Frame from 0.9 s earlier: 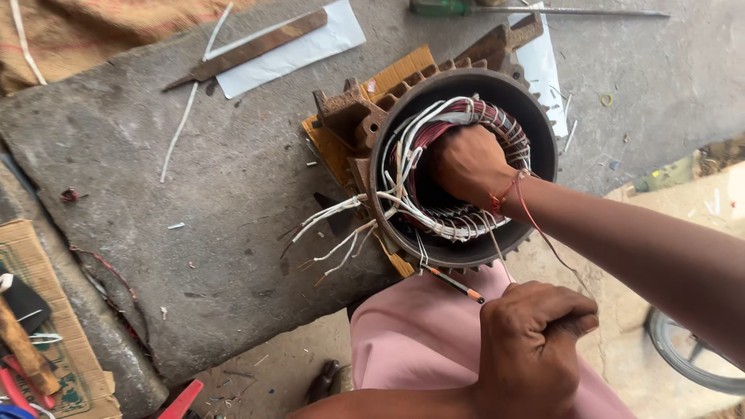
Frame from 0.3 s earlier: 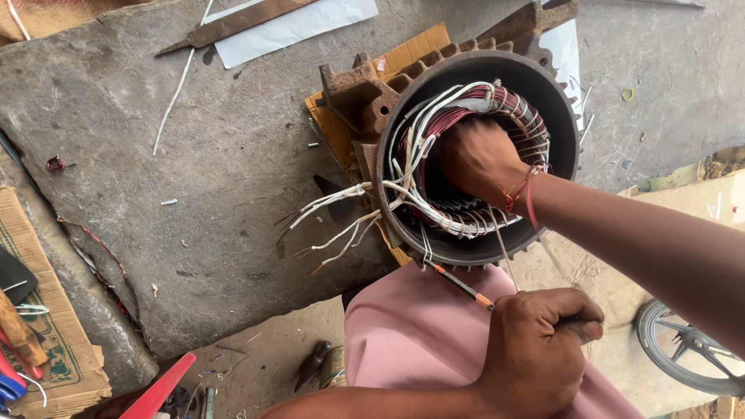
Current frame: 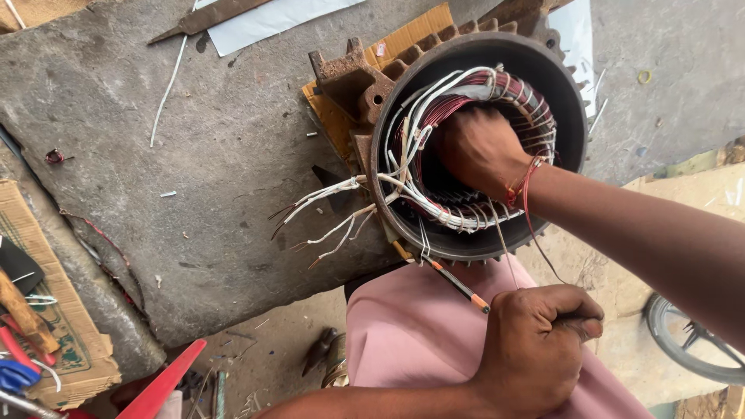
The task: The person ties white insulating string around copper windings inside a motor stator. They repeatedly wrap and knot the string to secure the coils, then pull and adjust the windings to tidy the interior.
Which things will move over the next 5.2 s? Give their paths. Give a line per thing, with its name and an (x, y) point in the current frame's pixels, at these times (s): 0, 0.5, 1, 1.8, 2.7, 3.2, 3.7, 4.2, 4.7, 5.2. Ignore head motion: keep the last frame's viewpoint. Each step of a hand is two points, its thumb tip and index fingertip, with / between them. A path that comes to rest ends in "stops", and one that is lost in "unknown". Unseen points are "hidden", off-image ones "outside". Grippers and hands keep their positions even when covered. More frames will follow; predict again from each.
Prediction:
white tying string: (504, 247) (493, 254) (485, 225) (437, 26) (405, 92) (407, 72) (414, 54) (404, 42) stops
thin copper wire needle: hidden hidden hidden hidden (357, 6) (353, 20) (296, 48) hidden hidden hidden
left hand: (586, 324)/(594, 327) (588, 344)/(595, 343) (649, 340)/(655, 338) outside (323, 29)/(326, 30) (295, 29)/(300, 31) (271, 76)/(278, 78) (281, 93)/(290, 92) (272, 82)/(281, 85) (265, 79)/(275, 81)
right hand: (446, 143)/(458, 145) (447, 140)/(457, 155) (455, 116)/(458, 134) outside (530, 24)/(532, 9) (527, 27)/(529, 13) (535, 59)/(548, 39) (568, 176)/(575, 165) (563, 197)/(565, 188) (557, 197)/(559, 187)

